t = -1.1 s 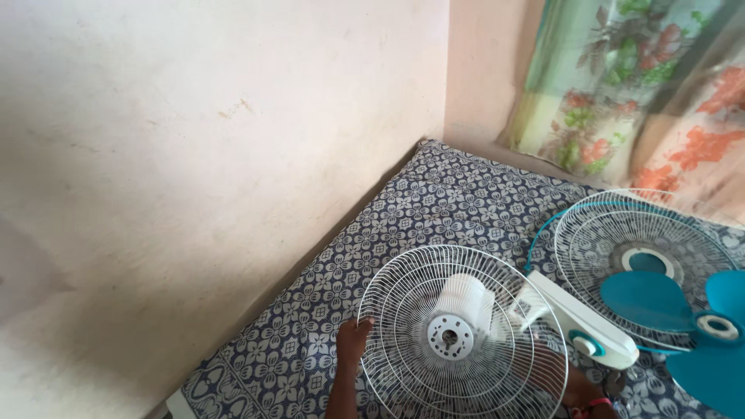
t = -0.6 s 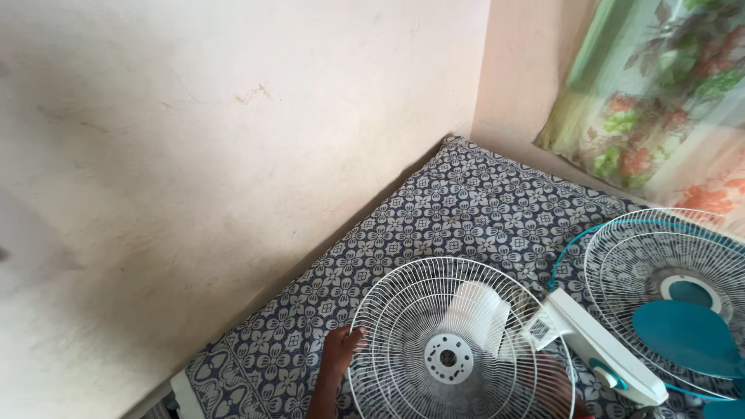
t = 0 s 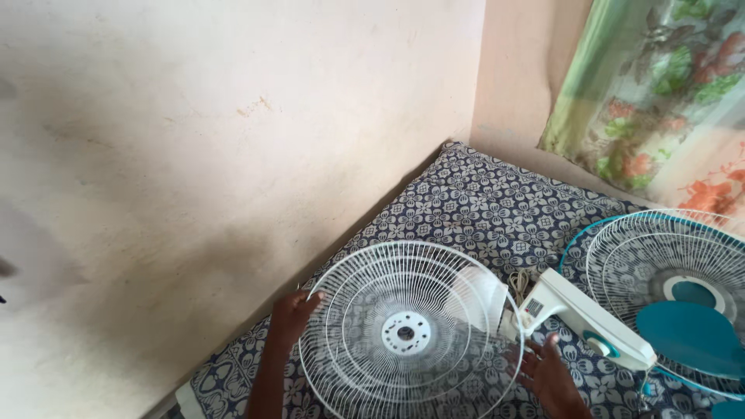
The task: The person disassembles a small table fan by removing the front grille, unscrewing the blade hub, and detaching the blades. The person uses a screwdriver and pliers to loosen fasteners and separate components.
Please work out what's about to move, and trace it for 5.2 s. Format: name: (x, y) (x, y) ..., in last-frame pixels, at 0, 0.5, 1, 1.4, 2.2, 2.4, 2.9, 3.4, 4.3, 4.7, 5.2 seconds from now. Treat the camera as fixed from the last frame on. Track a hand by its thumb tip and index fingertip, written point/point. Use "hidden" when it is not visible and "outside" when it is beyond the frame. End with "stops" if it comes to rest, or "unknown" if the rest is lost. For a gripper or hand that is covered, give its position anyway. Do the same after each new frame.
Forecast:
white wire rear fan grille: (405, 333) (517, 299) (706, 276) (699, 279) (701, 298) stops
white fan motor body with base: (521, 314) (521, 314) (521, 314) (521, 314) (521, 314) (521, 314) (505, 316) (498, 311) (447, 334) (475, 354) (483, 345)
yellow-handled screwdriver: hidden hidden hidden (619, 364) outside (562, 411) (447, 380) (451, 376) (416, 369) (441, 407) (426, 378)
left hand: (322, 293)/(312, 310) (412, 243)/(413, 248) (587, 276)/(554, 267) (629, 310)/(593, 295) (651, 380)/(625, 352) (591, 364)/(574, 345) (444, 334)/(438, 326) (444, 334)/(437, 333) (428, 315)/(399, 280) (477, 367)/(437, 298) (463, 356)/(437, 306)
right hand: (551, 337)/(520, 343) (655, 380)/(648, 359) outside outside outside outside (512, 323)/(532, 300) (482, 352)/(499, 306) (449, 352)/(459, 321) (475, 384)/(486, 352) (476, 370)/(492, 348)

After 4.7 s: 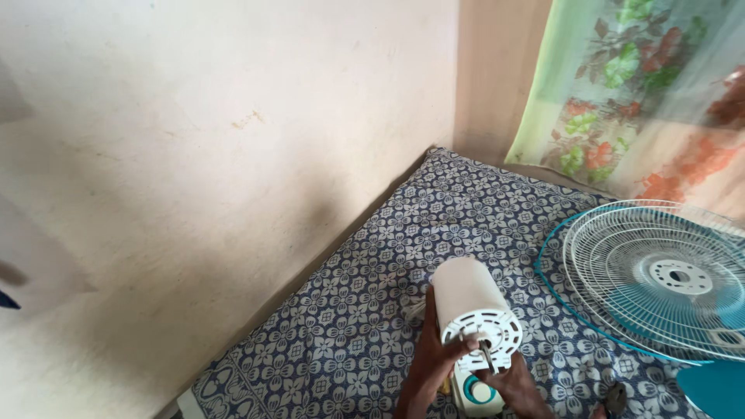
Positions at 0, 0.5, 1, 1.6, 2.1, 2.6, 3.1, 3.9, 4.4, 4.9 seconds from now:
white fan motor body with base: (474, 334) (480, 330) (489, 334) (492, 349) (495, 352) (502, 356) (503, 358) (498, 344) (493, 337) (493, 338)
yellow-handled screwdriver: (446, 383) (429, 359) hidden hidden (472, 282) (483, 290) (485, 281) (603, 322) (528, 367) hidden
left hand: (479, 338)/(435, 282) (464, 331)/(435, 291) (521, 274)/(477, 268) (511, 315)/(464, 269) (521, 329)/(485, 271) (529, 337)/(467, 259) (533, 337)/(462, 245) (520, 313)/(504, 284) (513, 299)/(484, 259) (515, 307)/(487, 262)
right hand: (474, 369)/(482, 338) (474, 354)/(487, 334) (481, 360)/(487, 336) (542, 344)/(537, 326) (467, 271)/(461, 277) (484, 284)/(472, 276) (485, 297)/(478, 290) (595, 290)/(588, 295) (515, 367)/(511, 341) (475, 370)/(477, 330)

